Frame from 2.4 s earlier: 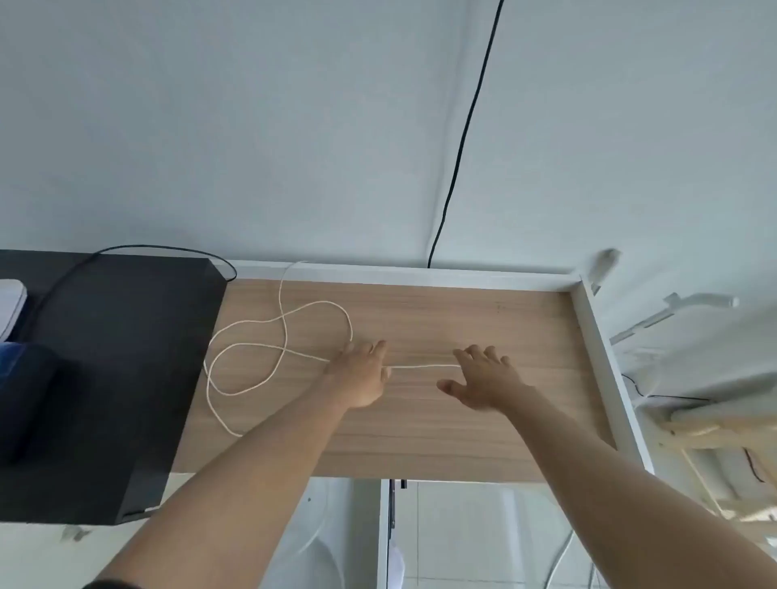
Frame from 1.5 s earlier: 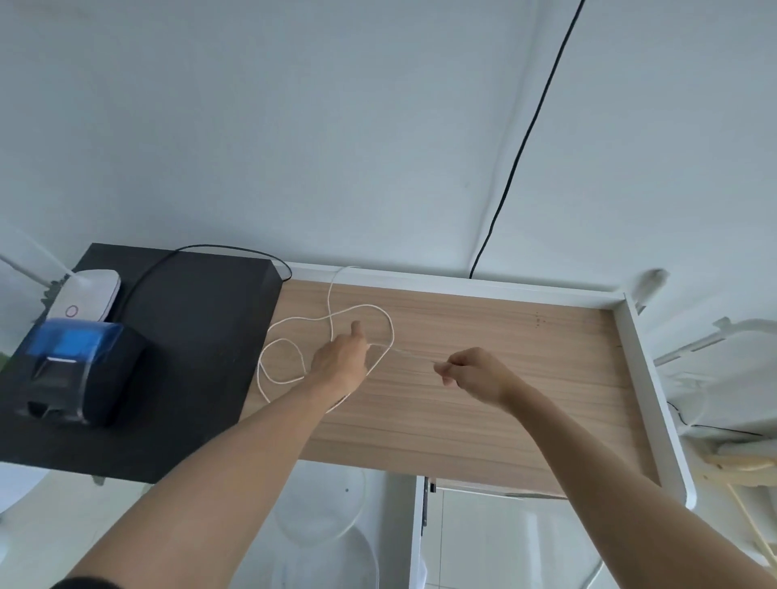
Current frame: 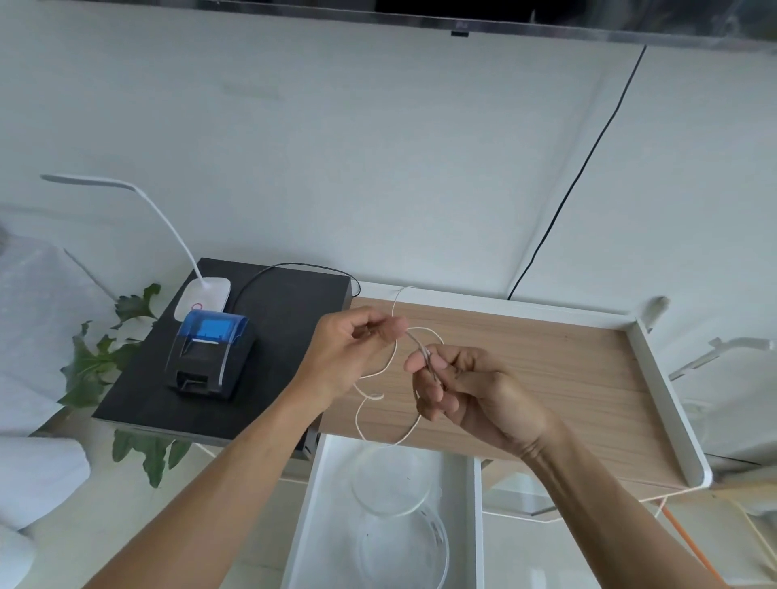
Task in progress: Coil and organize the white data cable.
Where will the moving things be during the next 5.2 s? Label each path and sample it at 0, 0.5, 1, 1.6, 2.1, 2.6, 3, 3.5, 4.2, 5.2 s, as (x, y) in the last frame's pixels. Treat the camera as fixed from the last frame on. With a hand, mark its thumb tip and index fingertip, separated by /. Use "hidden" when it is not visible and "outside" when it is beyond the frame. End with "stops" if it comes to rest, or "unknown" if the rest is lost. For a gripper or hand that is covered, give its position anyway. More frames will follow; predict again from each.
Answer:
white data cable: (398, 364) (427, 374) (432, 388) (444, 379) (430, 386) (447, 378) (433, 399) (448, 362) (434, 392) (440, 390)
left hand: (405, 322)/(404, 335) (437, 430)/(423, 454) (423, 337)/(424, 346) (444, 410)/(431, 438) (411, 340)/(406, 358) (443, 430)/(438, 458) (426, 327)/(423, 354) (420, 411)/(412, 449) (424, 323)/(413, 341) (445, 331)/(424, 347)
right hand: (424, 360)/(399, 367) (451, 363)/(423, 359) (446, 384)/(406, 381) (474, 332)/(415, 367) (485, 323)/(395, 377) (502, 318)/(422, 357) (490, 336)/(397, 397) (529, 304)/(419, 342) (501, 320)/(390, 397) (508, 326)/(398, 393)

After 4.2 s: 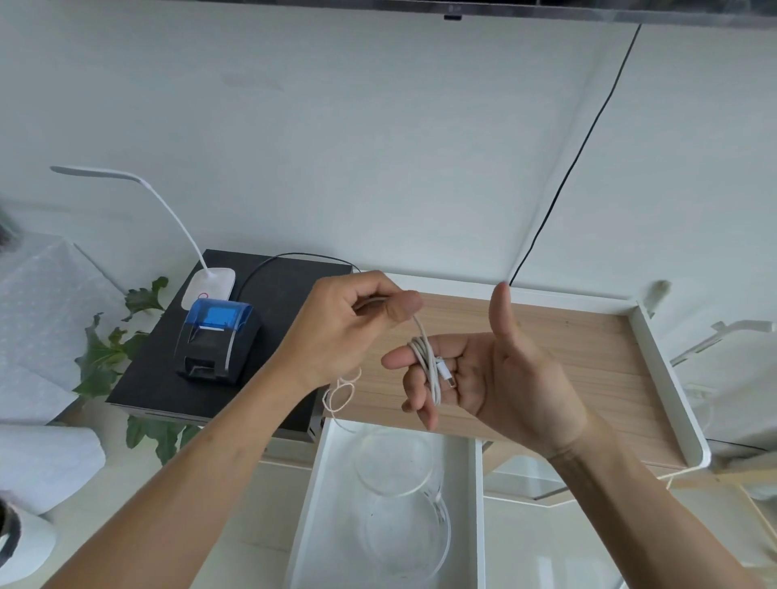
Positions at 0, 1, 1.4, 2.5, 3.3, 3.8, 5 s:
white data cable: (429, 368) (435, 366) (444, 339) (450, 338) (446, 364) (462, 335) (430, 370)
left hand: (415, 298)/(407, 316) (435, 304)/(417, 322) (418, 356)/(420, 386) (414, 333)/(410, 352) (440, 326)/(417, 333) (405, 330)/(395, 360) (410, 303)/(403, 333)
right hand: (488, 292)/(385, 370) (493, 295)/(393, 366) (539, 264)/(406, 318) (546, 263)/(408, 323) (495, 288)/(406, 366) (539, 257)/(412, 326) (489, 277)/(389, 380)

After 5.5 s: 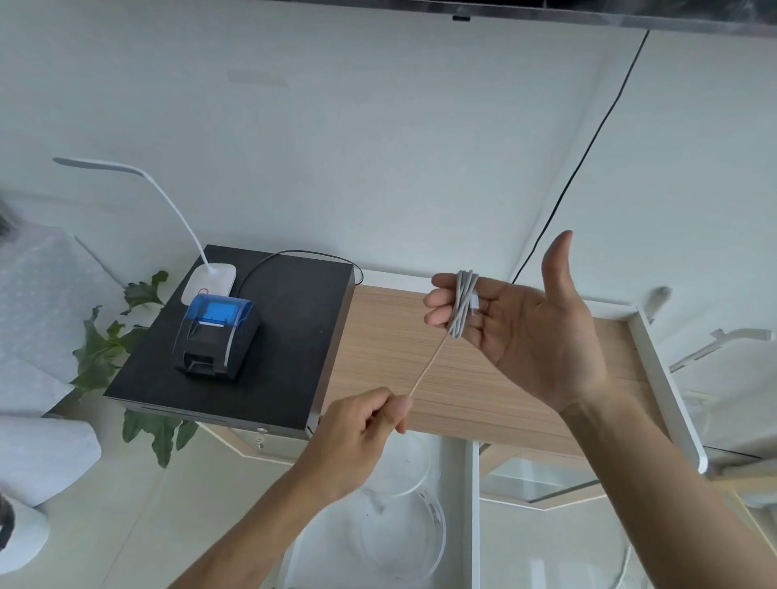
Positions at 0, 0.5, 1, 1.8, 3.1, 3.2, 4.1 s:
white data cable: (461, 306) (442, 358) (461, 364) (455, 316) (416, 408) (414, 405) (409, 399)
left hand: (406, 396)/(398, 433) (440, 347)/(413, 381) (404, 284)/(395, 324) (430, 410)/(436, 440) (398, 357)/(402, 377) (393, 359)/(398, 375) (406, 398)/(403, 393)
right hand: (554, 235)/(430, 287) (473, 286)/(410, 356) (527, 263)/(412, 380) (527, 248)/(431, 298) (416, 375)/(385, 402) (415, 372)/(393, 394) (425, 384)/(413, 374)

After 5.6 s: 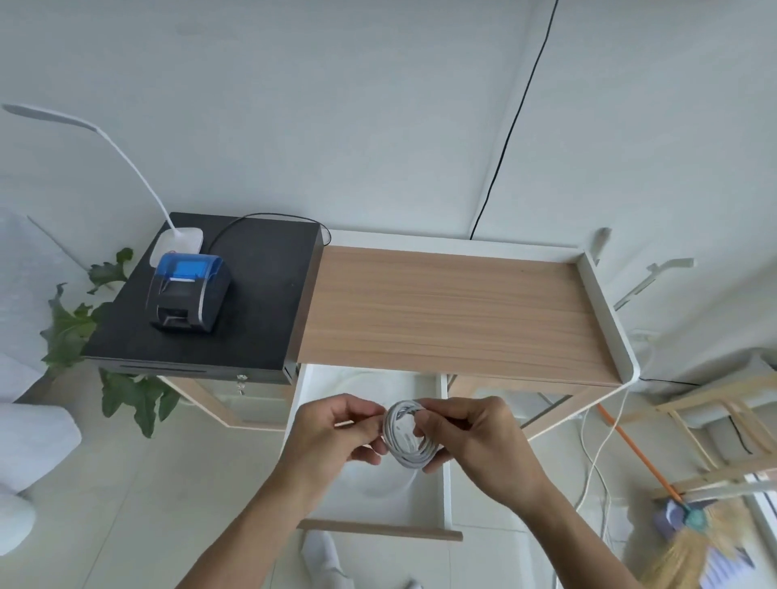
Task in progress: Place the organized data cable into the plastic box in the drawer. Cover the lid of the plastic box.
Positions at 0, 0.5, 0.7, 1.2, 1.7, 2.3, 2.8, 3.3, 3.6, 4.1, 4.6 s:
white data cable: (410, 434) (400, 459) (388, 458) (371, 443) (377, 447) (378, 437) stops
round translucent plastic lid: (370, 398) (370, 398) (370, 398) (370, 398) (370, 398) (367, 397) (374, 416) (377, 447) (380, 442) stops
left hand: (388, 426)/(386, 421) (400, 480)/(392, 443) (391, 479)/(390, 455) (371, 458)/(376, 439) (373, 464)/(375, 451) (334, 405)/(317, 401) (344, 414)/(337, 405) (344, 443)/(343, 425) (349, 437)/(348, 418) (353, 436)/(341, 413) (350, 434)/(346, 431)
right hand: (422, 410)/(408, 407) (411, 453)/(400, 445) (397, 455)/(393, 444) (384, 466)/(377, 443) (402, 463)/(397, 451) (401, 401)/(408, 406) (404, 431)/(413, 434) (402, 486)/(407, 494) (408, 474)/(416, 477) (414, 471)/(422, 459) (409, 466)/(426, 429)

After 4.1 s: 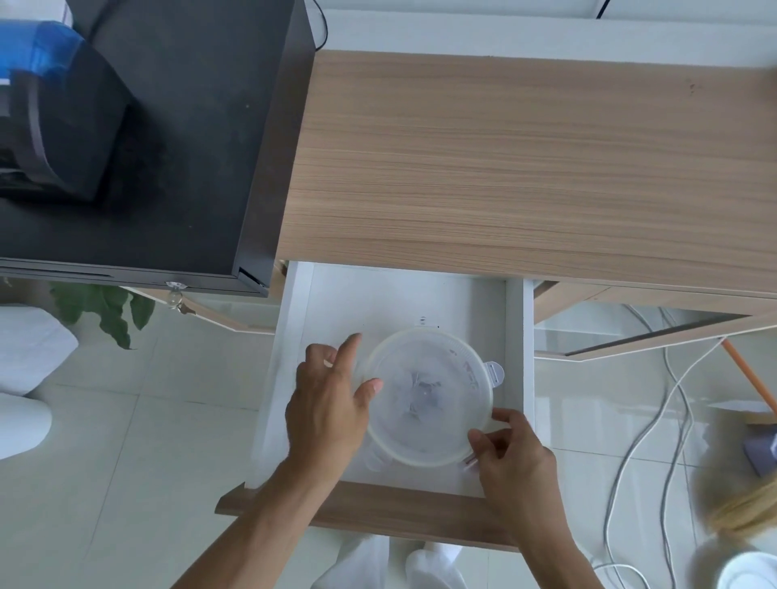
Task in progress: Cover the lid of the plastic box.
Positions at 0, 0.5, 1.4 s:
left hand: (375, 377)/(355, 340) (370, 374)/(364, 365) (379, 404)/(374, 379)
right hand: (476, 434)/(487, 414) (468, 427)/(495, 368) (472, 431)/(476, 394)

